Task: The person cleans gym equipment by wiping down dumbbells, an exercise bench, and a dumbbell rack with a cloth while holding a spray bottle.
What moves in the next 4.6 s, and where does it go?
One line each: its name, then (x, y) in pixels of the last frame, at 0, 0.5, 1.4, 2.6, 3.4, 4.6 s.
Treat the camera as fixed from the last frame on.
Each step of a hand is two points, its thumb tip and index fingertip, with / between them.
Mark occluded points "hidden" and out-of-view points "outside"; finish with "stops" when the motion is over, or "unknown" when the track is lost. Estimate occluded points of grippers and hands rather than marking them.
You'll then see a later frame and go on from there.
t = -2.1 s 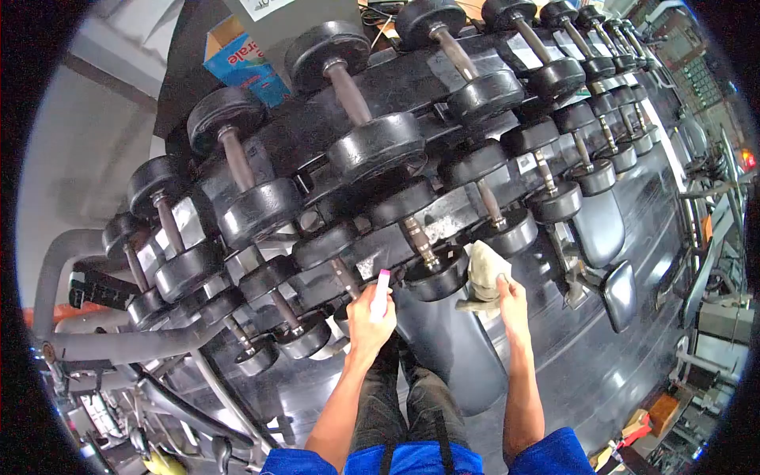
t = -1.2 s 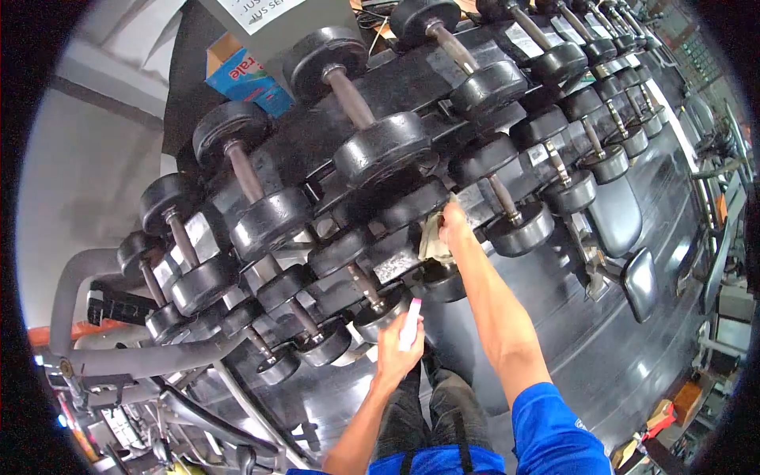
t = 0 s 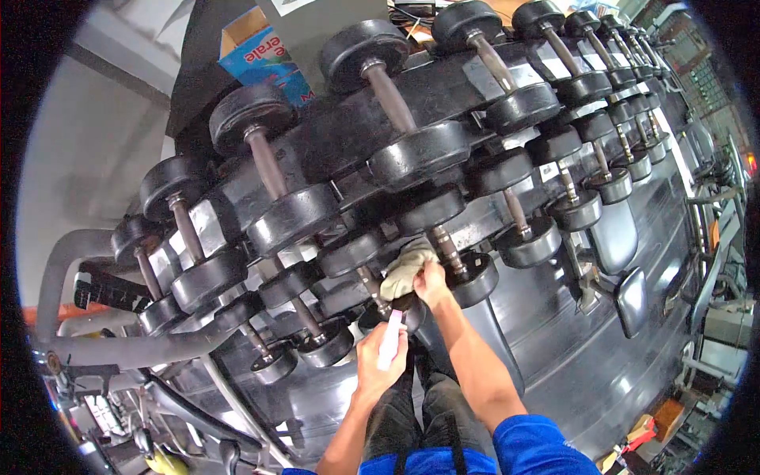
white spray bottle with pink nozzle: (389, 338) (388, 351) (410, 361) (438, 360) (445, 363) (430, 376)
beige cleaning cloth: (406, 271) (406, 257) (444, 211) (548, 310) (485, 290) (475, 291)
left hand: (403, 335)/(402, 332) (399, 349)/(399, 341) (424, 356)/(424, 351) (446, 364)/(444, 358) (452, 365)/(450, 360) (436, 379)/(435, 372)
right hand: (425, 256)/(421, 257) (430, 236)/(422, 229) (435, 248)/(443, 216) (565, 316)/(556, 299) (468, 314)/(468, 289) (446, 320)/(435, 302)

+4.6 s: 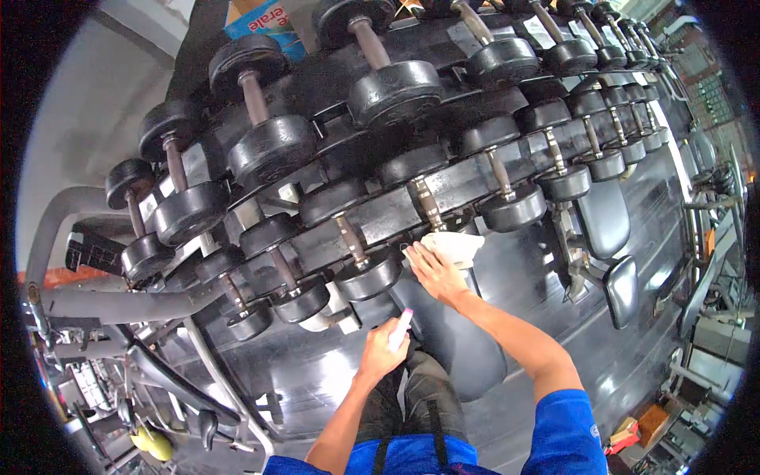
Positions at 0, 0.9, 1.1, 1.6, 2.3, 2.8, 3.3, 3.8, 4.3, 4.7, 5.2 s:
white spray bottle with pink nozzle: (400, 330) (406, 330) (407, 329) (399, 335) (366, 372) (371, 381) (372, 375) (395, 372) (428, 380) (438, 391) (444, 410)
beige cleaning cloth: (454, 247) (485, 224) (479, 214) (454, 265) (459, 236) (440, 350) (446, 358) (484, 355) (542, 360) (529, 366) (514, 362)
left hand: (407, 334)/(406, 327) (413, 334)/(413, 327) (415, 331)/(415, 324) (410, 335)/(410, 330) (375, 373)/(374, 367) (378, 383)/(378, 377) (381, 377)/(381, 372) (404, 373)/(404, 369) (437, 377)/(434, 376) (444, 388)/(440, 391) (450, 407)/(446, 406)
right hand: (423, 276)/(412, 257) (488, 234)/(487, 219) (481, 219)/(483, 208) (437, 292)/(425, 273) (443, 249)/(436, 230) (478, 334)/(467, 323) (477, 350)/(457, 341) (508, 352)/(492, 339) (564, 351)/(545, 345) (559, 355)/(539, 348) (543, 347)/(523, 342)

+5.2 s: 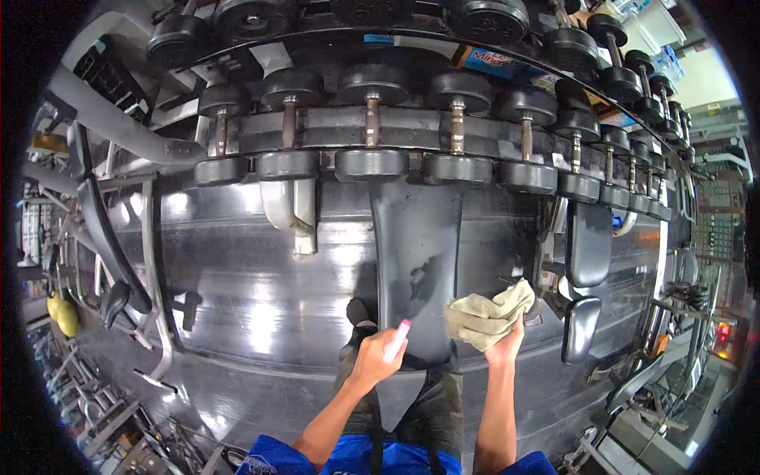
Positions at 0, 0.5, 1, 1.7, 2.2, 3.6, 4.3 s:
white spray bottle with pink nozzle: (397, 341) (428, 404) (412, 410) (401, 307) (377, 316) (388, 316) (389, 324)
beige cleaning cloth: (487, 316) (515, 298) (512, 299) (475, 243) (411, 202) (449, 201) (412, 192)
left hand: (405, 339)/(400, 336) (433, 402)/(430, 400) (419, 406)/(414, 410) (413, 302)/(413, 299) (390, 311)/(389, 310) (400, 312)/(398, 308) (399, 319)/(399, 315)
right hand: (524, 309)/(504, 296) (544, 287)/(524, 279) (538, 287)/(520, 280) (490, 230)/(485, 227) (381, 202)/(371, 191) (433, 193)/(432, 186) (385, 194)/(376, 183)

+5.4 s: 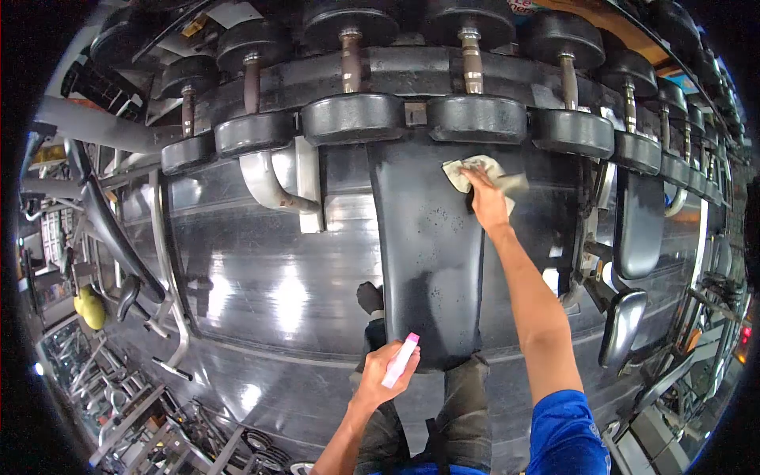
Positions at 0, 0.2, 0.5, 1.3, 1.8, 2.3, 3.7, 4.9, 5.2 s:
white spray bottle with pink nozzle: (400, 361) (398, 367) (405, 364) (411, 369) (423, 368) (418, 357) (410, 375) (367, 363) (370, 365)
beige cleaning cloth: (482, 178) (453, 182) (405, 189) (433, 205) (457, 182) (490, 161) (459, 204) (446, 201) (456, 178)
left hand: (417, 355)/(416, 350) (414, 361)/(414, 355) (420, 356)/(420, 350) (427, 364)/(427, 357) (439, 363)/(439, 355) (433, 351)/(434, 343) (427, 371)/(426, 362) (384, 359)/(383, 351) (386, 359)/(385, 353)
right hand: (476, 185)/(462, 169) (415, 199)/(396, 188) (390, 225)/(372, 219) (405, 212)/(392, 196) (450, 192)/(468, 160) (503, 150)/(507, 143) (491, 193)/(498, 179) (435, 226)/(443, 183) (460, 194)/(474, 172)

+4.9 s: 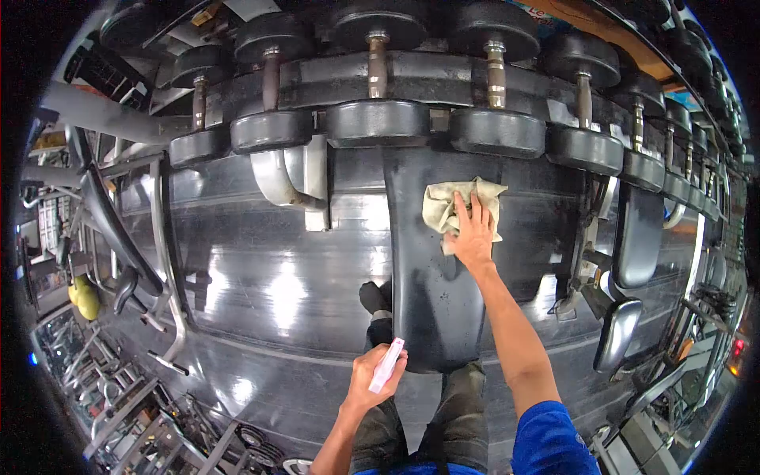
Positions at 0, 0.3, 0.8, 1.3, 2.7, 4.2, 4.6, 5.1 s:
white spray bottle with pink nozzle: (386, 366) (388, 368) (394, 370) (394, 380) (351, 398) (373, 413) (400, 411) (422, 404)
beige cleaning cloth: (461, 209) (472, 187) (456, 242) (438, 198) (388, 212) (413, 264) (451, 289) (471, 290)
left hand: (403, 362)/(402, 355) (404, 362)/(403, 356) (411, 364)/(410, 357) (410, 375)/(409, 367) (366, 391)/(364, 388) (389, 406)/(388, 401) (417, 405)/(417, 399) (440, 397)/(440, 391)
right hand: (448, 232)/(460, 191) (475, 203)/(489, 182) (458, 260)/(448, 242) (431, 220)/(425, 194) (401, 233)/(394, 219) (433, 285)/(417, 279) (473, 289)/(458, 278) (472, 308)/(463, 305)

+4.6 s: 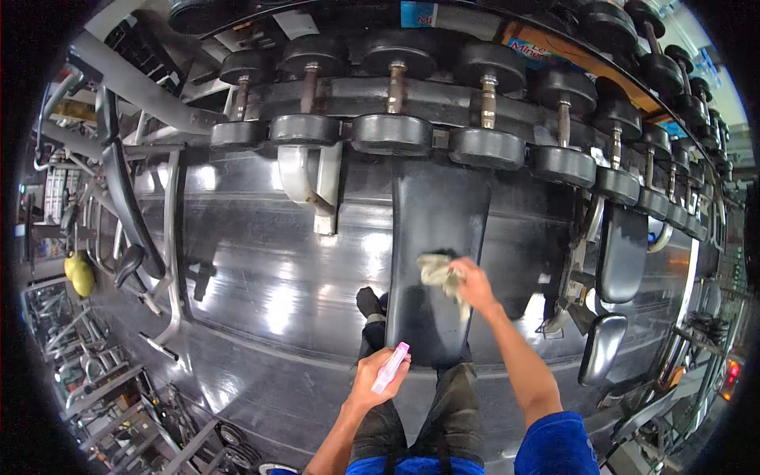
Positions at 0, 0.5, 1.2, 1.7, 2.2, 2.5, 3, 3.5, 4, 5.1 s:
white spray bottle with pink nozzle: (391, 368) (411, 366) (474, 364) (475, 354) (469, 351) (474, 358) (450, 382) (408, 401) (374, 407) (323, 401)
beige cleaning cloth: (442, 277) (460, 285) (467, 242) (504, 206) (465, 291) (501, 221) (465, 317) (443, 262) (398, 267) (394, 305)
left hand: (406, 363)/(407, 357) (427, 362)/(427, 355) (490, 354)/(491, 349) (490, 344)/(490, 339) (484, 341)/(483, 336) (488, 350)/(487, 345) (464, 375)/(465, 371) (423, 395)/(422, 390) (389, 404)/(388, 399) (336, 400)/(335, 395)
right hand: (461, 279)/(448, 267) (460, 302)/(452, 297) (468, 263)/(468, 251) (507, 216)/(509, 205) (469, 304)/(470, 298) (503, 235)/(505, 226) (472, 328)/(469, 322) (424, 276)/(425, 268) (407, 272)/(406, 268) (382, 321)/(382, 321)

